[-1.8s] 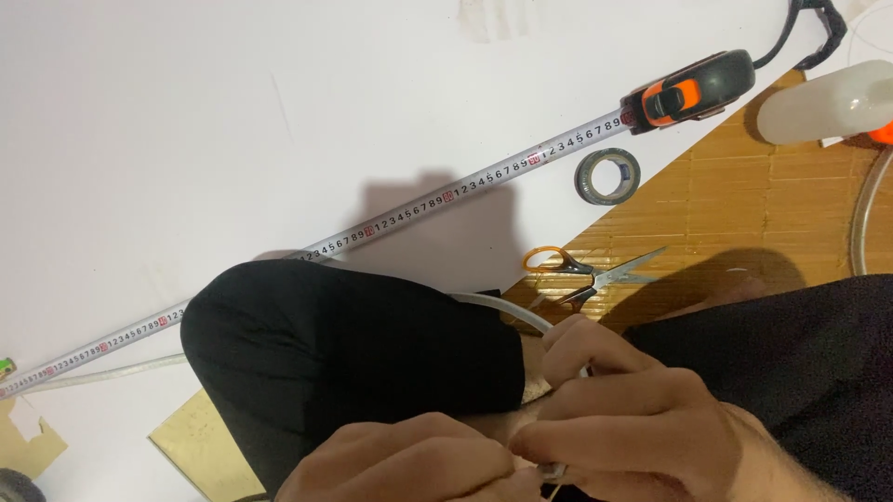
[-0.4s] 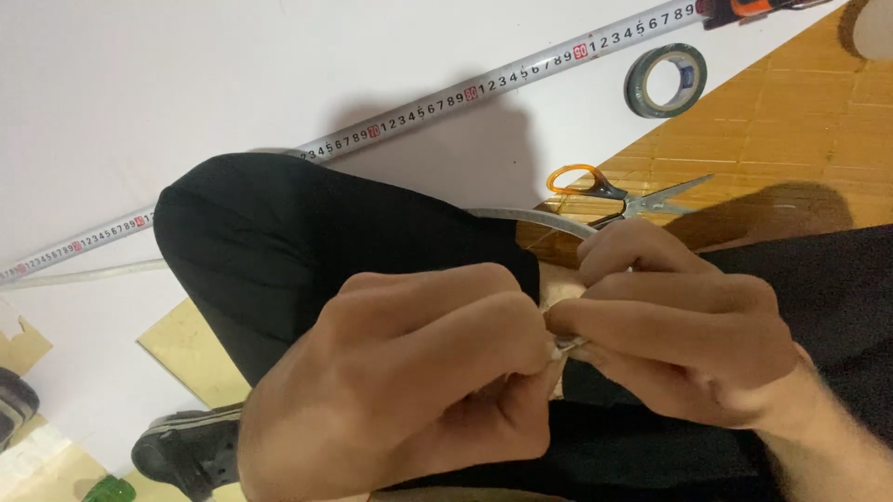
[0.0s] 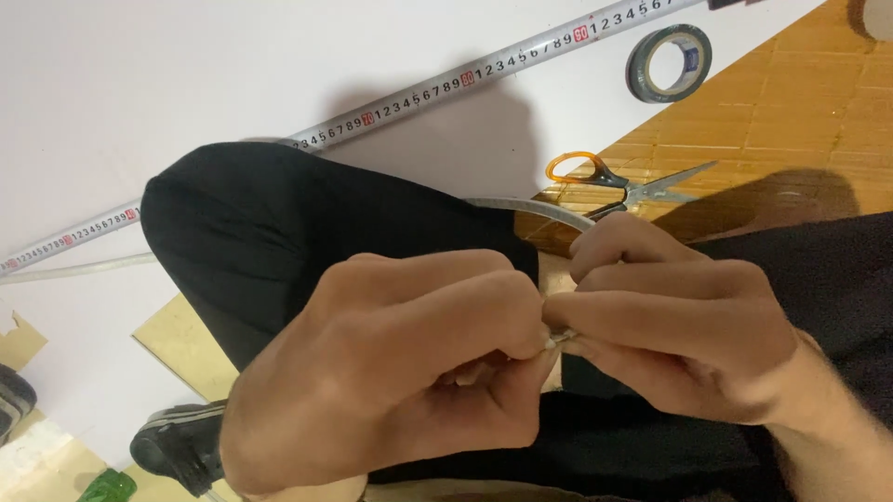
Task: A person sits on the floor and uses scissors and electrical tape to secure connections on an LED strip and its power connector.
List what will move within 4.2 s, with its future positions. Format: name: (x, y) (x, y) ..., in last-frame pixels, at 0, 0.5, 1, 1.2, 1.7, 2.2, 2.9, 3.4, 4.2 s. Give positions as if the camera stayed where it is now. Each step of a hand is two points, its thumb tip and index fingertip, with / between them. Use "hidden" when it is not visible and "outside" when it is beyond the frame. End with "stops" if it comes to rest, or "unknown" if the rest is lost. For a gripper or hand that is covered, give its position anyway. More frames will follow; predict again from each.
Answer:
small white two-pin connector: (551, 339) (552, 313) (545, 287) (536, 264) (537, 265) (542, 258) (538, 256) (529, 252) (531, 253)
left hand: (537, 388)/(507, 373) (551, 366)/(504, 339) (542, 320)/(495, 306) (530, 295)/(514, 267) (525, 282)/(497, 296) (527, 276)/(515, 287) (530, 273)/(507, 293) (515, 267)/(509, 288) (523, 264)/(513, 277)
right hand: (569, 349)/(553, 321) (565, 331)/(547, 286) (570, 314)/(548, 285) (566, 285)/(549, 284) (561, 295)/(566, 300) (562, 287)/(549, 284) (556, 283)/(555, 296) (553, 282)/(548, 298) (560, 277)/(577, 311)

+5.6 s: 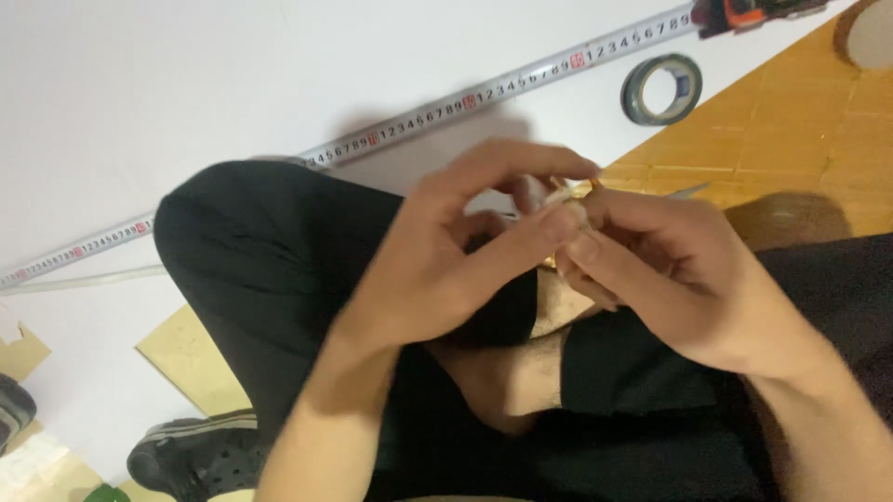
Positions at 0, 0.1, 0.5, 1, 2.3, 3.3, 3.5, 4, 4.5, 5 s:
white LED strip: (572, 218) (584, 195) (525, 201) (561, 302) (533, 295) (550, 199) (526, 220) (564, 211) (544, 241) (545, 225)
small white two-pin connector: (569, 191) (563, 164) (525, 160) (657, 274) (627, 266) (554, 179) (528, 184) (529, 167) (526, 224) (542, 247)
left hand: (562, 229)/(583, 188) (569, 210)/(602, 172) (510, 183)/(569, 201) (627, 306)/(629, 324) (603, 291)/(589, 327) (566, 209)/(583, 259) (518, 193)/(507, 259) (535, 202)/(550, 170) (519, 240)/(522, 258) (529, 243)/(520, 268)
right hand: (577, 247)/(576, 283) (575, 235)/(556, 247) (741, 151)/(696, 187) (680, 265)/(653, 271) (640, 263)/(618, 268) (663, 169)/(658, 209) (579, 256)/(567, 239) (556, 255)/(550, 287) (547, 263)/(557, 302) (541, 278)/(558, 308)

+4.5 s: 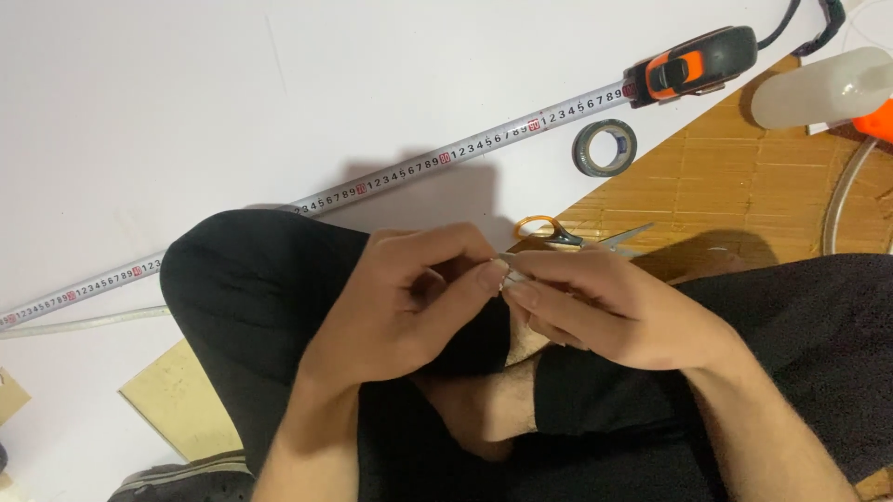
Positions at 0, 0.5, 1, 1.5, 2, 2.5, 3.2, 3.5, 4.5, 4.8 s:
white LED strip: (518, 278) (518, 264) (523, 265) (528, 287) (519, 268) (517, 275) (530, 298) (532, 294) (520, 274) (517, 267)
small white two-pin connector: (501, 265) (514, 284) (525, 285) (497, 267) (508, 289) (512, 298) (523, 288) (526, 285) (515, 295) (512, 313)
left hand: (495, 278)/(498, 293) (504, 280)/(497, 301) (496, 268)/(495, 283) (488, 263)/(485, 288) (500, 290)/(486, 318) (506, 301)/(499, 326) (517, 296)/(500, 325) (520, 292)/(511, 320) (503, 299)/(493, 325) (503, 323)/(491, 349)
right hand: (521, 296)/(532, 331) (516, 309)/(532, 335) (518, 307)/(519, 302) (529, 302)/(528, 328) (533, 310)/(568, 357) (530, 321)/(565, 360) (536, 314)/(567, 352) (535, 310)/(565, 352) (541, 317)/(563, 363) (537, 327)/(548, 368)

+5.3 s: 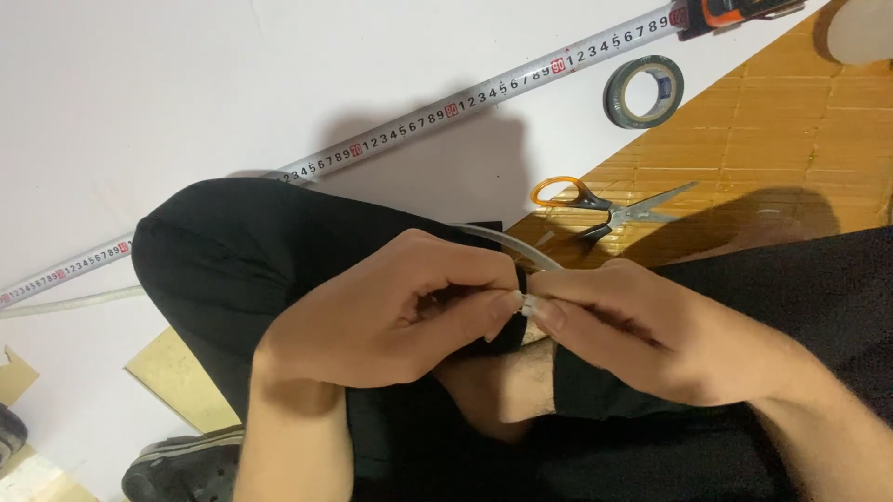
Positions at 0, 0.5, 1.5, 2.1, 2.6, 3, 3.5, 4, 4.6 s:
white LED strip: (519, 247) (497, 235) (531, 224) (541, 223) (533, 219) (528, 216) (549, 226) (529, 235) (556, 265)
small white two-pin connector: (520, 303) (527, 294) (569, 278) (584, 268) (572, 266) (562, 264) (550, 262) (526, 264) (541, 260)
left hand: (513, 314)/(490, 339) (518, 304)/(502, 331) (557, 297)/(533, 334) (573, 284)/(577, 308) (569, 286)/(563, 317) (570, 291)/(557, 322) (542, 273)/(533, 312) (516, 272)/(513, 307) (528, 268)/(528, 304)
right hand: (548, 324)/(558, 352) (546, 313)/(557, 343) (589, 205)/(632, 299) (599, 209)/(607, 284) (591, 217)/(600, 282) (594, 218)/(593, 283) (598, 224)/(639, 311) (546, 285)/(525, 283) (558, 275)/(553, 310)

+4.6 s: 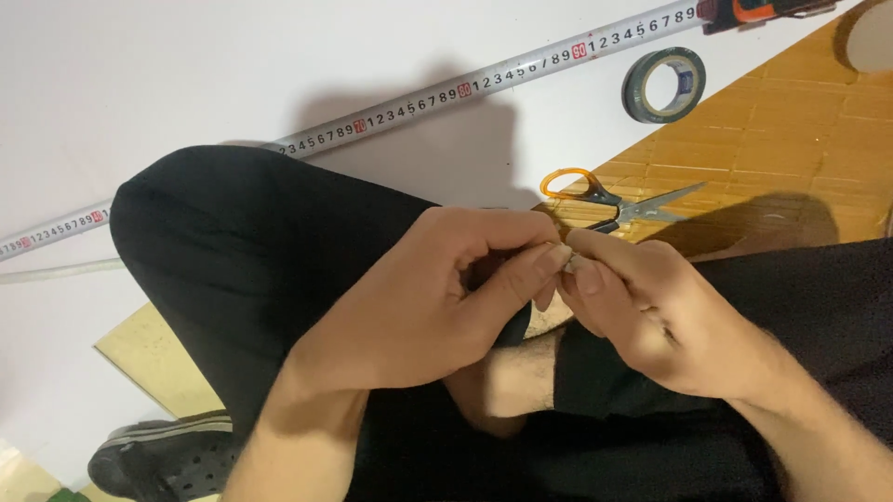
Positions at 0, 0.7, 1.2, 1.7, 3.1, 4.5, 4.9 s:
white LED strip: (575, 265) (581, 235) (621, 242) (627, 267) (632, 235) (579, 240) (590, 220)
small white two-pin connector: (568, 259) (565, 178) (631, 220) (640, 249) (647, 220) (544, 167) (567, 190)
left hand: (555, 267)/(551, 305) (564, 217)/(605, 170) (613, 262)/(630, 306) (625, 299)/(646, 300) (632, 254)/(656, 254) (570, 212)/(580, 185) (513, 228)/(539, 214)
right hand: (577, 276)/(569, 311) (585, 226)/(574, 259) (776, 167)/(686, 211) (650, 231)/(656, 255) (661, 192)/(653, 240) (665, 174)/(653, 202) (582, 261)/(585, 296)

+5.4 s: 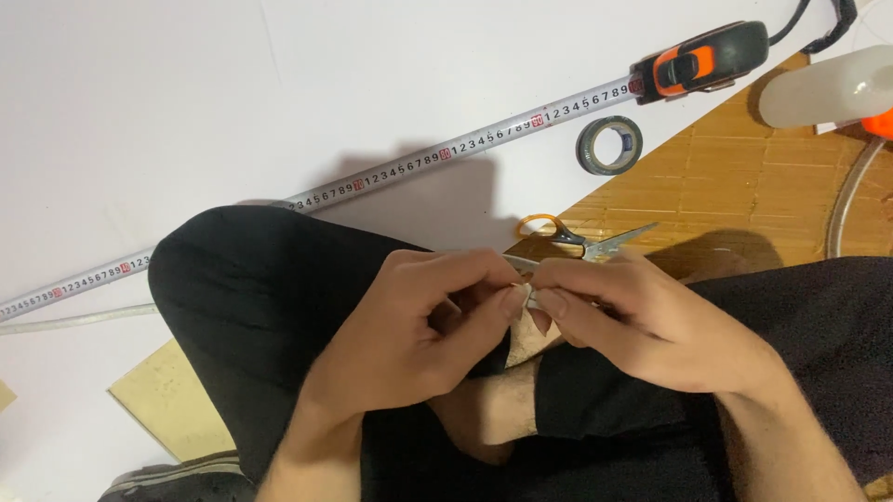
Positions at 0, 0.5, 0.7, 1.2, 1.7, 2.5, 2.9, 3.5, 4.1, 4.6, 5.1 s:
white LED strip: (522, 262) (524, 268) (523, 269) (525, 261) (522, 263) (533, 271) (517, 261) (504, 262) (587, 247) (595, 247) (564, 253)
small white two-pin connector: (526, 293) (525, 300) (524, 302) (528, 297) (531, 301) (529, 294) (524, 303) (524, 295) (660, 149) (722, 162) (583, 158)
black electrical tape roll: (608, 145) (608, 145) (608, 145) (608, 145) (608, 145) (608, 145) (608, 145) (608, 145) (608, 145) (600, 149) (528, 228)
left hand: (518, 306)/(522, 318) (517, 303)/(520, 317) (520, 304)/(519, 317) (520, 300)/(521, 312) (524, 308)/(529, 316) (519, 302)/(520, 314) (513, 308)/(514, 324) (475, 211)/(484, 217) (562, 155)/(541, 174) (576, 136)/(565, 147) (505, 195)/(510, 179)
right hand: (550, 309)/(543, 335) (539, 318)/(563, 354) (537, 322)/(560, 354) (540, 318)/(546, 345) (540, 324)/(552, 353) (539, 317)/(549, 349) (544, 325)/(558, 357) (544, 319)/(527, 336) (672, 176)/(655, 186) (677, 193)/(690, 180) (589, 187)/(561, 154)

